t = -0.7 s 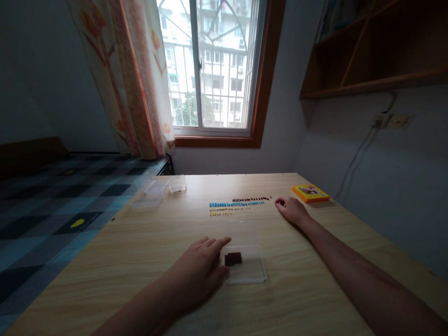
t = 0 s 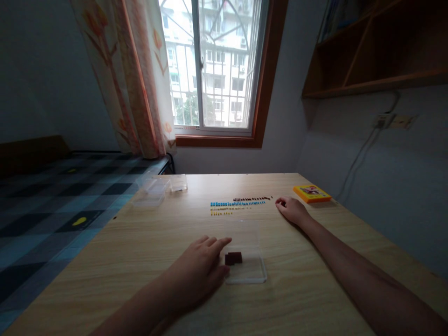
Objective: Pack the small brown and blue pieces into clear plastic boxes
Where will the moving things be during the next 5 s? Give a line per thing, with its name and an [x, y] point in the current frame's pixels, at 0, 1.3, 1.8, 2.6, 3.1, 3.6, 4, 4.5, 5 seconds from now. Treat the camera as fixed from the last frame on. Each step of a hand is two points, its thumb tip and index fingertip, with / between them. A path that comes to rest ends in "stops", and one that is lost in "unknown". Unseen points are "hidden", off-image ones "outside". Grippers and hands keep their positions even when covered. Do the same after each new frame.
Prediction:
small brown piece: hidden hidden hidden hidden hidden [277, 204] [274, 206] [246, 264] [243, 271]
right hand: [278, 205]/[277, 206] [279, 206]/[277, 206] [279, 206]/[277, 206] [278, 206]/[276, 206] [276, 204]/[278, 205] [279, 205]/[277, 205] [274, 206]/[273, 208] [256, 265]/[249, 272] [247, 245]/[246, 247]

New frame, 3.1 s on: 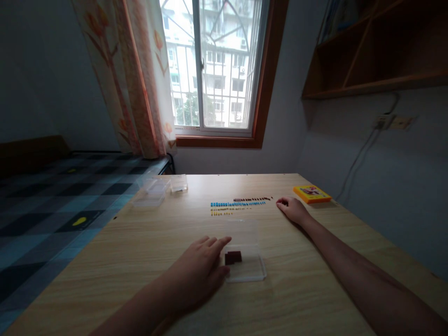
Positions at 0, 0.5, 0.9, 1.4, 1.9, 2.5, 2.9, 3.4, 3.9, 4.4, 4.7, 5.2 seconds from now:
small brown piece: hidden [277, 205] [274, 206] [246, 264] [243, 271] stops
small brown piece: hidden hidden hidden [281, 206] [281, 206] [281, 206] [281, 206] [246, 253] [238, 264] [234, 263] [231, 260] [230, 261]
right hand: [276, 204]/[278, 205] [279, 205]/[277, 205] [275, 207]/[273, 208] [256, 265]/[250, 273] [248, 245]/[246, 247] [284, 200]/[286, 200] [283, 206]/[282, 207] [257, 253]/[253, 259] [250, 265]/[247, 272] [252, 266]/[244, 276] [249, 264]/[242, 273] [249, 266]/[244, 276]

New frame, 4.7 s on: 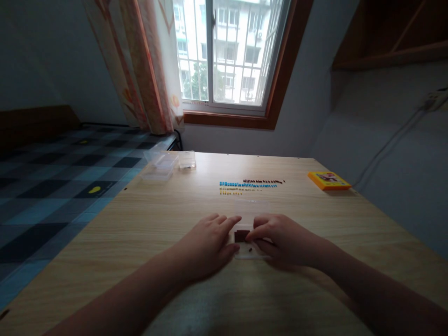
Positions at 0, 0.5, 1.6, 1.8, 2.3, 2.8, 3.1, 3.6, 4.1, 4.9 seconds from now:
small brown piece: [251, 250] [251, 250] [249, 248] [249, 247] [248, 243] [247, 241] [246, 240] hidden hidden hidden
right hand: [258, 243]/[249, 250] [257, 245]/[252, 253] [267, 250]/[251, 257] [266, 248]/[251, 255] [262, 245]/[253, 253] [258, 245]/[254, 254] [258, 244]/[251, 252] stops

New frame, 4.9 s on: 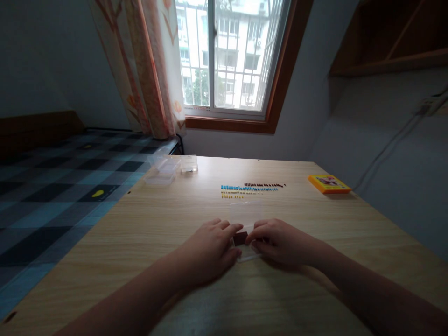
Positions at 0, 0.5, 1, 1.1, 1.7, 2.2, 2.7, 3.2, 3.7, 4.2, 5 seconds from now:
left hand: [238, 252]/[245, 232] [237, 251]/[245, 231] [237, 251]/[245, 232] [237, 251]/[245, 232] [237, 252]/[244, 232] [237, 252]/[245, 232] [237, 251]/[245, 231] [236, 252]/[244, 229] [234, 248]/[243, 228] [234, 229]/[235, 224] [225, 221]/[205, 241]
right hand: [257, 245]/[249, 251] [257, 246]/[248, 251] [257, 245]/[246, 250] [257, 245]/[247, 250] [257, 245]/[246, 250] [257, 244]/[247, 248] [262, 219]/[253, 221] [269, 203]/[262, 201] [273, 198]/[266, 195] [285, 199]/[281, 197] [281, 183]/[283, 182]

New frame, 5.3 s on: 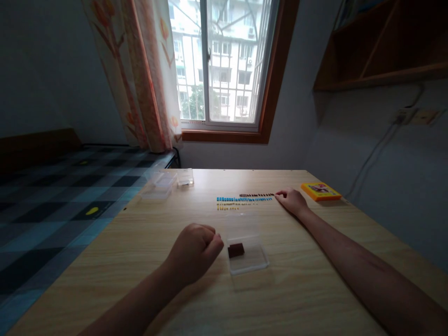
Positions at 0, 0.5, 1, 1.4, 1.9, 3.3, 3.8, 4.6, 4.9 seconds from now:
small brown piece: [274, 195] [277, 192] [252, 254] [251, 259] [246, 256] [243, 252] stops
left hand: [218, 235]/[200, 254] [212, 226]/[205, 249] [215, 229]/[203, 242] [211, 231]/[197, 242] [213, 228]/[200, 241] [200, 239]/[205, 242] [201, 233]/[207, 238] [204, 229]/[212, 234] [205, 227]/[211, 233]
right hand: [276, 196]/[277, 196] [277, 191]/[276, 192] [257, 255]/[253, 260] [256, 256]/[249, 260] [263, 254]/[248, 261] [264, 206]/[255, 206] [240, 188]/[240, 182] [235, 188]/[236, 183] [246, 191]/[246, 191]

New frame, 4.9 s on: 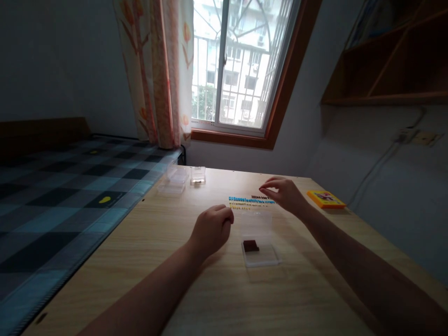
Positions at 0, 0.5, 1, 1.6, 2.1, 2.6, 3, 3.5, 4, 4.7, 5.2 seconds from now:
small brown piece: [260, 189] [264, 246] [263, 247] [258, 241] [255, 241] stops
small brown piece: hidden hidden hidden hidden [252, 197] [252, 197] [252, 197] [252, 197] [249, 197] [268, 239] [262, 248]
left hand: [224, 221]/[231, 227] [230, 231]/[236, 237] [232, 234]/[236, 241] [242, 240]/[238, 242] [240, 243]/[237, 244] [240, 241]/[237, 244] [240, 237]/[233, 245] [240, 237]/[234, 244] [241, 236]/[234, 245] [241, 239]/[234, 248] [240, 240]/[231, 249]
right hand: [261, 191]/[260, 192] [270, 246]/[265, 251] [275, 244]/[264, 249] [270, 244]/[260, 248] [268, 245]/[257, 248] [277, 213]/[267, 213] [257, 191]/[258, 190] [250, 196]/[251, 194] [246, 195]/[247, 192] [272, 236]/[269, 241] [269, 247]/[263, 252]

